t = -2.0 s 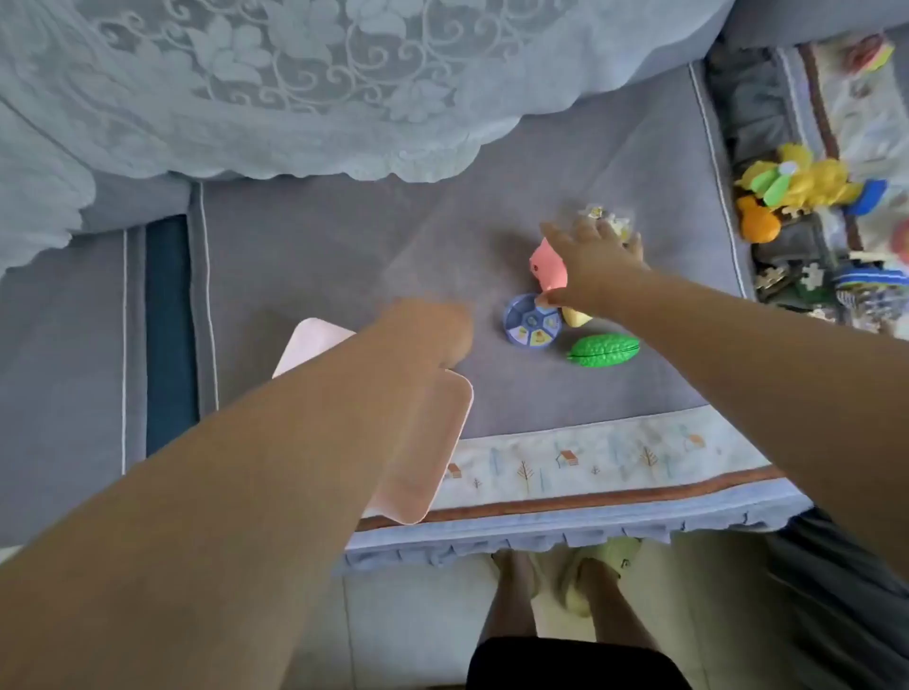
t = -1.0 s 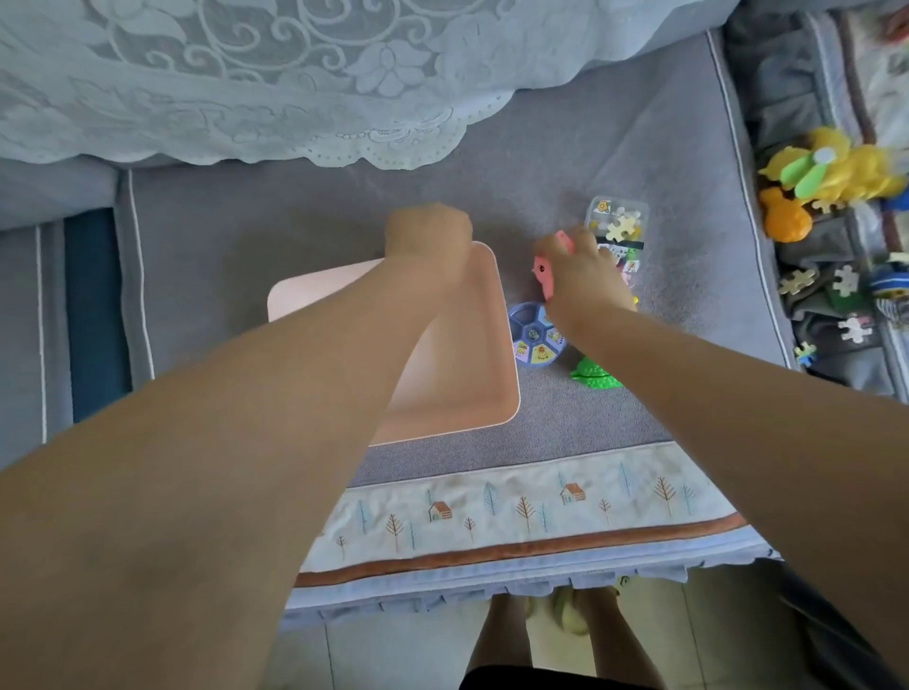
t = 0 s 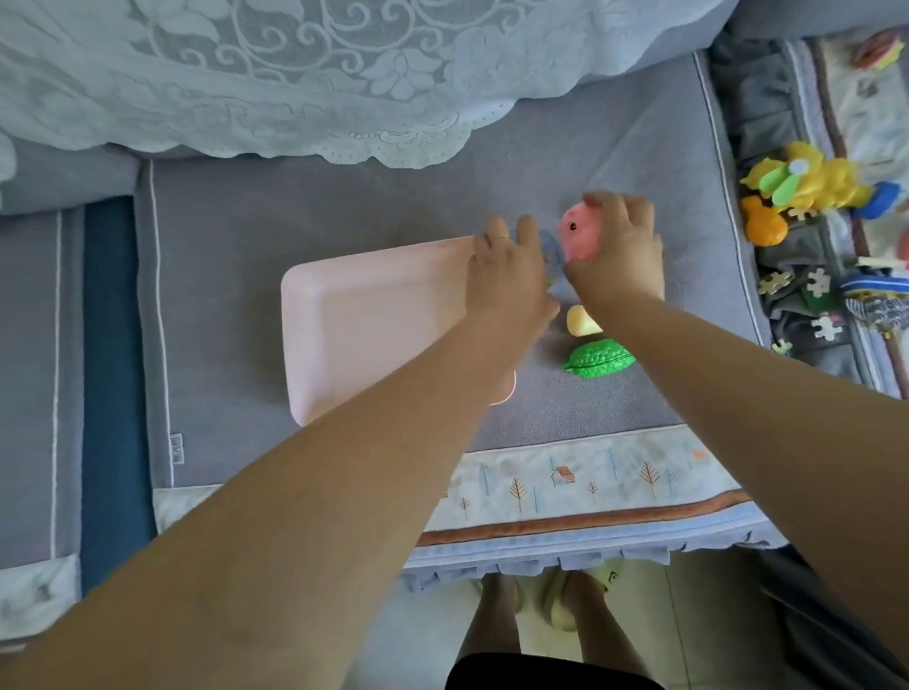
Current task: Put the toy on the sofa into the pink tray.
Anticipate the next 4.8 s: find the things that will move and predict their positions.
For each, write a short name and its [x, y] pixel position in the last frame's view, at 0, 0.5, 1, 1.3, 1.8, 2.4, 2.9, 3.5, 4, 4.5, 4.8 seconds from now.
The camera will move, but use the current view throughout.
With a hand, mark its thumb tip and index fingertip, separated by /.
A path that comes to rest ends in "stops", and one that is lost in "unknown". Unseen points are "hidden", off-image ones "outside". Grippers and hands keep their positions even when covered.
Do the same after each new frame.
pink whale toy: [581, 232] [460, 285] [445, 293] stops
blue round disc toy: [548, 256] [419, 298] [402, 315] [402, 315] [402, 315] [402, 315] [402, 315] [402, 315] [402, 315] [402, 315] [393, 323]
small yellow bottle: [582, 320] [582, 320] [582, 320] [582, 320] [615, 316] [547, 273] [405, 338] [411, 358] [416, 372] stops
clear plastic puzzle box: [609, 231] [609, 231] [609, 231] [609, 231] [604, 247] [583, 245] [467, 324] [464, 327] [376, 320] [376, 300] [356, 310]
left hand: [540, 291]/[525, 232] [423, 316]/[386, 267] [521, 272]/[502, 207] [599, 299]/[581, 256] [599, 325]/[585, 291] [539, 272]/[528, 289] [403, 356]/[395, 374] [398, 319]/[411, 345] [340, 314]/[335, 310] [333, 333]/[313, 299] [353, 330]/[348, 292]
right hand: [583, 262]/[587, 199] [454, 298]/[461, 234] [548, 267]/[553, 211] [638, 256]/[632, 207] [603, 250]/[660, 239] [589, 242]/[614, 247] [459, 345]/[484, 330] [452, 349]/[477, 333] [442, 316]/[436, 306] [367, 348]/[365, 316] [407, 311]/[376, 301]

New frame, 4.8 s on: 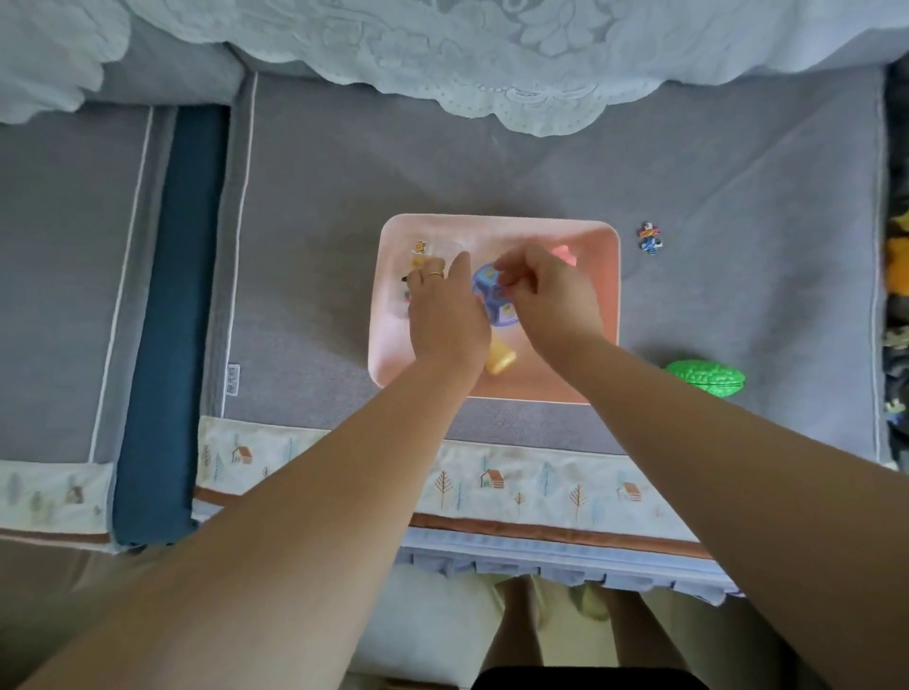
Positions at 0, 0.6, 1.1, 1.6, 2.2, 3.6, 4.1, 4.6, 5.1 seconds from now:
blue round disc toy: [496, 294] [544, 279] stops
clear plastic puzzle box: [422, 273] [461, 262] stops
green toy bitter gourd: [704, 378] [704, 378] [704, 378] [780, 377] [708, 305] [859, 360] stops
blue and red puzzle piece: [649, 238] [644, 232] [715, 316] [788, 329] [760, 298] hidden [855, 370] stops
left hand: [460, 293]/[461, 252] [640, 298]/[608, 274] [693, 292]/[686, 273] [769, 392]/[762, 360] [744, 316]/[692, 301] outside outside outside outside
right hand: [529, 285]/[497, 267] [664, 270]/[638, 223] [725, 323]/[721, 316] [803, 341]/[808, 319] [773, 298]/[773, 283] outside outside outside outside

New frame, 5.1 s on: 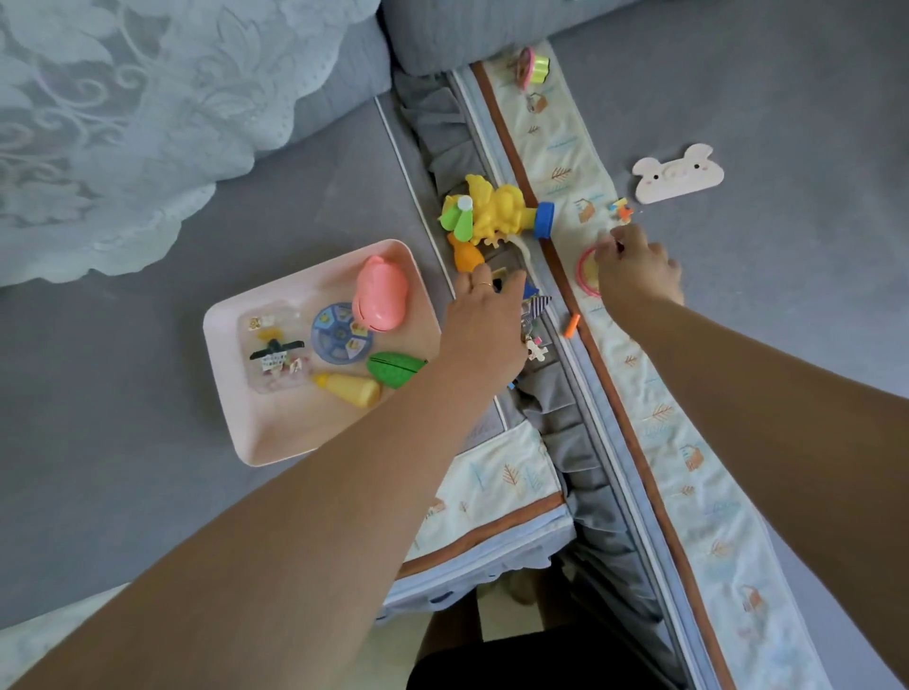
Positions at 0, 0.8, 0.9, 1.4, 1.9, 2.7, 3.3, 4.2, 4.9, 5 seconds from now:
blue toy ship with striped sails: [530, 300] [348, 327] [340, 342] [284, 318] [294, 323] [267, 331] stops
toy cake with pink heart: [596, 267] [452, 267] [399, 302] [290, 407] [276, 419] stops
yellow dinosaur fan toy: [493, 212] [493, 212] [493, 212] [493, 212] [493, 212] [504, 214] [500, 202] [318, 354] [306, 323] [306, 323]
pink and yellow toy cupcake: [531, 68] [531, 68] [531, 68] [531, 68] [531, 68] [531, 68] [528, 126] [365, 321] hidden hidden
left hand: [511, 333]/[515, 266] [354, 357]/[318, 301] [339, 373]/[298, 321] [264, 343]/[251, 278] [264, 339]/[275, 292] [483, 229]/[493, 159] [467, 222]/[478, 163] [276, 349]/[323, 305] [400, 258]/[417, 220] [438, 249]/[446, 203]
right hand: [608, 243]/[617, 240] [409, 260]/[461, 240] [360, 303]/[404, 279] [254, 410]/[306, 368] [299, 357]/[308, 358] [534, 146]/[521, 94] [543, 131]/[523, 112] [345, 320]/[346, 304] [485, 268]/[468, 236] [509, 260]/[493, 225]

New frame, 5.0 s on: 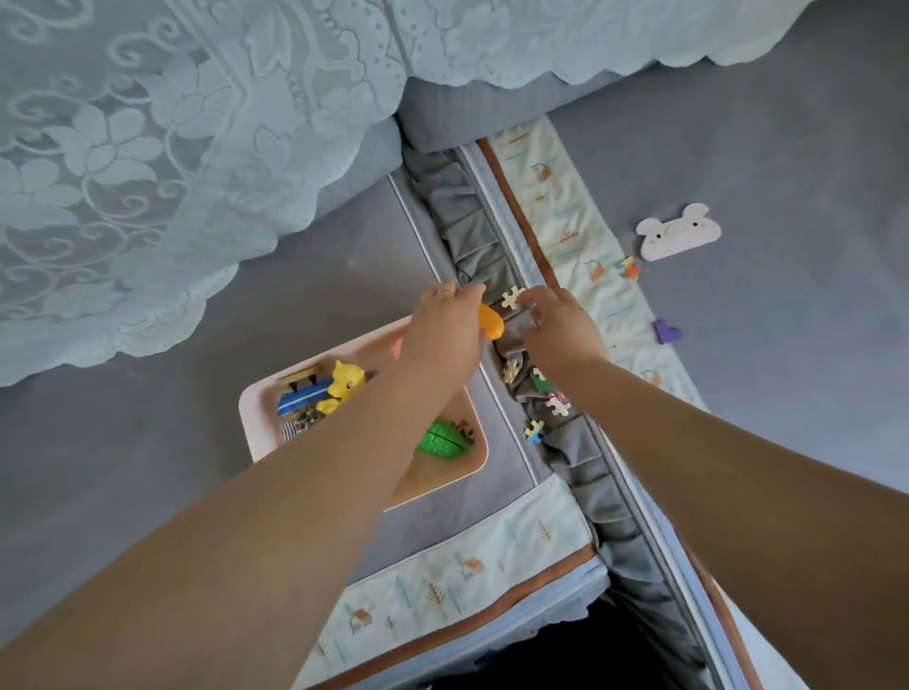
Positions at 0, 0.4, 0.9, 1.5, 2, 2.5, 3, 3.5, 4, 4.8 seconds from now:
orange toy drumstick: [490, 322] [506, 325] [518, 363] [403, 406] [399, 435] stops
cream puzzle piece: [513, 297] [513, 297] [529, 311] [447, 390] stops
tan puzzle piece: [511, 370] [511, 370] [511, 370] [511, 370] [511, 370] [485, 379] [458, 387] [431, 397] [416, 430] [416, 430]
white puzzle piece: [546, 363] [546, 363] [546, 363] [546, 363] [546, 363] [546, 362] [552, 371] [466, 396] hidden hidden
left hand: [474, 323]/[478, 279] [514, 336]/[500, 301] [500, 338]/[511, 336] [387, 369]/[390, 362] [480, 375]/[485, 343] [517, 380]/[512, 367] [503, 371]/[513, 352] [410, 419]/[419, 396] [511, 395]/[515, 373] [543, 388]/[544, 367]
right hand: [539, 327]/[521, 294] [536, 289]/[519, 271] [546, 307]/[539, 303] [453, 368]/[447, 366] [574, 390]/[555, 369] [548, 365]/[547, 345] [561, 359]/[562, 345] [470, 383]/[469, 377] [596, 387]/[587, 365] [603, 375]/[600, 365]

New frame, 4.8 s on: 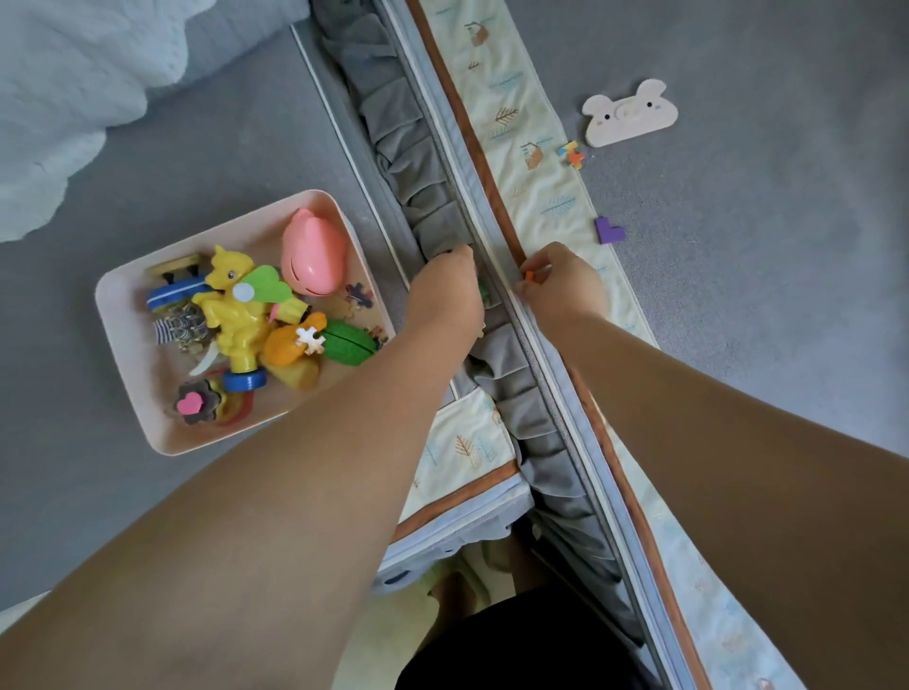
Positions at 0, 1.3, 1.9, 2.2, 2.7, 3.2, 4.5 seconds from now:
dark green block: [481, 289] [332, 368] [332, 368] [332, 368] hidden hidden hidden
pink and white puzzle piece: [480, 314] [480, 314] [478, 326] [480, 306] [336, 305] hidden hidden
blue and yellow puzzle piece: hidden hidden hidden [466, 325] [305, 325] hidden hidden
small orange peg: [528, 277] [379, 330] [379, 330] [379, 330] [379, 330] hidden hidden
orange multicolour puzzle piece: [571, 154] [571, 154] [571, 154] [571, 154] [571, 154] [571, 154] [473, 171]
left hand: [458, 290]/[462, 267] [433, 336]/[445, 315] [445, 326]/[450, 318] [442, 333]/[445, 321] [301, 323]/[275, 303] [398, 247]/[390, 218] [483, 170]/[474, 188]
right hand: [528, 279]/[527, 267] [486, 323]/[469, 301] [492, 327]/[482, 304] [491, 305]/[481, 286] [345, 292]/[341, 263] [539, 275]/[514, 244] [579, 221]/[595, 231]

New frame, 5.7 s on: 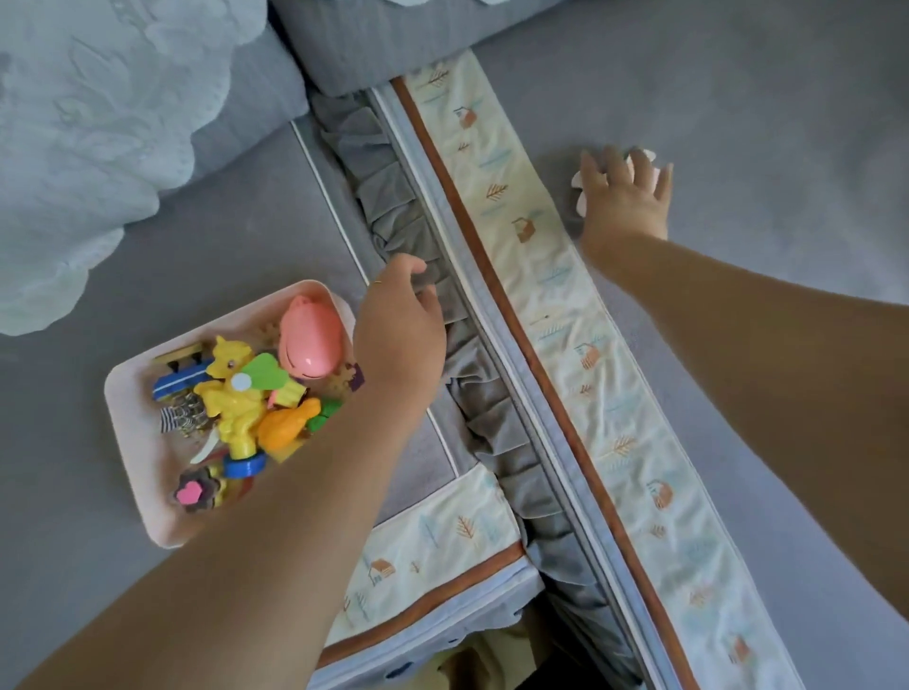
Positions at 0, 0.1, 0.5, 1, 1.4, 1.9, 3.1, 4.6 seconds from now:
pink plastic tray: [249, 411] [249, 411] [249, 411] [249, 411] [263, 418] [369, 522] outside outside
flat pale pink pig-face toy: [611, 176] [598, 185] [539, 242] [357, 403] stops
left hand: [421, 280]/[419, 259] [396, 284]/[395, 265] [340, 316]/[342, 299] [240, 440]/[241, 408] [258, 511]/[275, 504] [341, 612]/[358, 608] outside outside
right hand: [590, 214]/[596, 155] [581, 192]/[606, 157] [524, 263]/[574, 220] [338, 351]/[377, 325] [400, 487]/[415, 456] [487, 590]/[479, 585] outside outside

